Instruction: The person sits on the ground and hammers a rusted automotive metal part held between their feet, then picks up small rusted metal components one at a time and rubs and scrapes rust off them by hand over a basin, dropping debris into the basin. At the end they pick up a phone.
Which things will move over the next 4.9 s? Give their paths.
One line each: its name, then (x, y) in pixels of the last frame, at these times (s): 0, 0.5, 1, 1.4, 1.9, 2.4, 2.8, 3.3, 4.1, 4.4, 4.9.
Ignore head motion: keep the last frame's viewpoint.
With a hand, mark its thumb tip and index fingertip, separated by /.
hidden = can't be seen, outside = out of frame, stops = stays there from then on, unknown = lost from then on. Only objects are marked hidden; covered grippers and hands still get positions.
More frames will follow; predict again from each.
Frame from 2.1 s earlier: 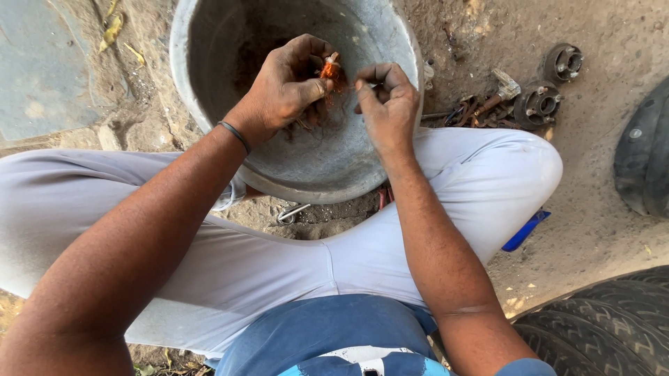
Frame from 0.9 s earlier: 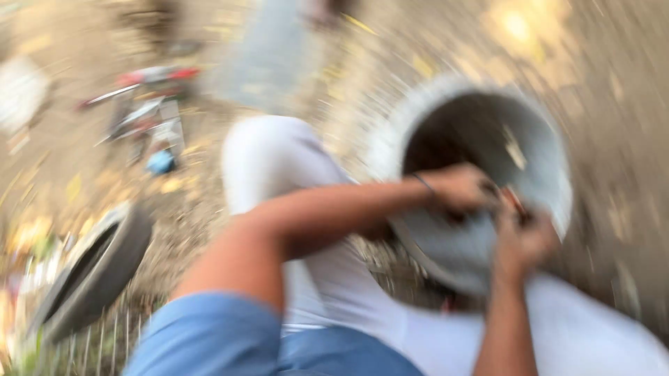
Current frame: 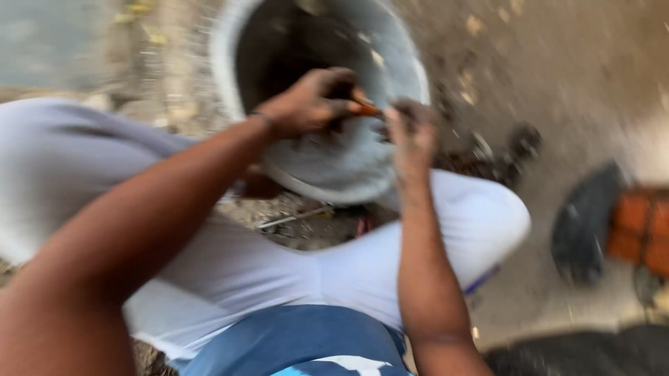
small metal part wound with copper wire: (366, 107) (363, 105) (361, 103) (378, 105) (361, 115) (373, 115) (380, 105) (363, 98) (359, 91) (347, 103) (362, 107)
left hand: (360, 110)/(357, 103) (362, 121)/(363, 91) (342, 79)/(334, 79) (357, 118)/(353, 112) (337, 86)/(348, 82) (317, 73)/(329, 80) (296, 86)/(309, 88) (362, 106)/(357, 75) (348, 95)/(347, 77) (329, 67)/(325, 37) (355, 113)/(356, 104)
right hand: (393, 111)/(395, 106) (371, 115)/(372, 110) (373, 112)/(372, 120) (395, 109)/(385, 113) (378, 114)/(382, 121) (395, 113)/(397, 120) (395, 110)/(399, 111) (370, 111)/(379, 111) (358, 106)/(367, 93) (357, 108)/(356, 101) (372, 103)/(368, 102)

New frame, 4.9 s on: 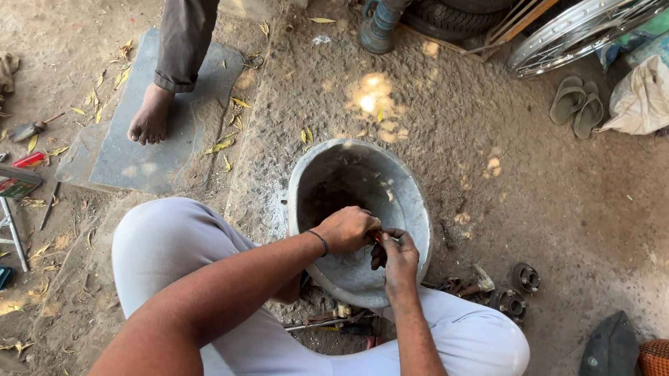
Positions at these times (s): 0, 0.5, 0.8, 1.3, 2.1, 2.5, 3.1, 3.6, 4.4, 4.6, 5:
left hand: (371, 240)/(373, 234) (370, 248)/(370, 240) (371, 248)/(369, 237) (380, 251)/(374, 242) (373, 233)/(382, 213) (380, 230)/(377, 224) (364, 222)/(364, 217) (359, 218)/(367, 204) (370, 231)/(367, 229) (366, 219)/(361, 217) (359, 204)/(351, 204)
right hand: (385, 234)/(382, 233) (378, 237)/(380, 234) (382, 234)/(381, 238) (384, 244)/(390, 236) (385, 242)/(393, 236) (382, 244)/(393, 239) (372, 245)/(383, 244) (389, 241)/(398, 241) (396, 243)/(399, 239) (395, 243)/(394, 235) (391, 244)/(388, 236)

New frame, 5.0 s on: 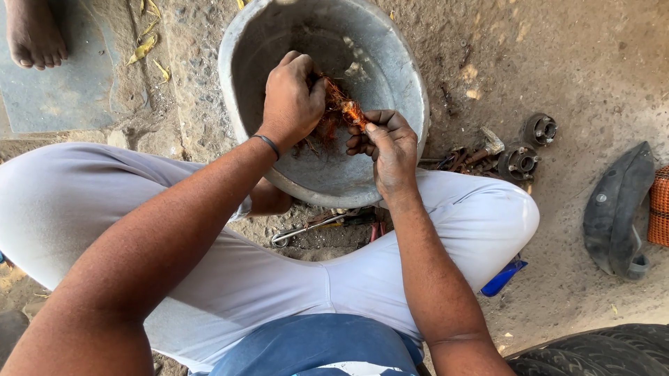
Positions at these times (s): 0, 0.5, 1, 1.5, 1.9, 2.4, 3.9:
grey metal basin: (323, 99) (323, 99) (323, 99) (319, 98) (282, 88) (276, 55) (286, 87)
small metal part wound with copper wire: (354, 115) (351, 137) (363, 117) hidden hidden hidden hidden
left hand: (322, 82)/(312, 84) (330, 141)/(337, 130) (324, 131)/(324, 126) (295, 123)/(291, 118) (296, 115)/(298, 117) (291, 82)/(292, 80) (320, 105)/(328, 103)
right hand: (371, 126)/(367, 117) (348, 143)/(347, 129) (352, 121)/(359, 120) (408, 107)/(434, 103) (387, 71)/(394, 57) (375, 31)/(388, 15) outside

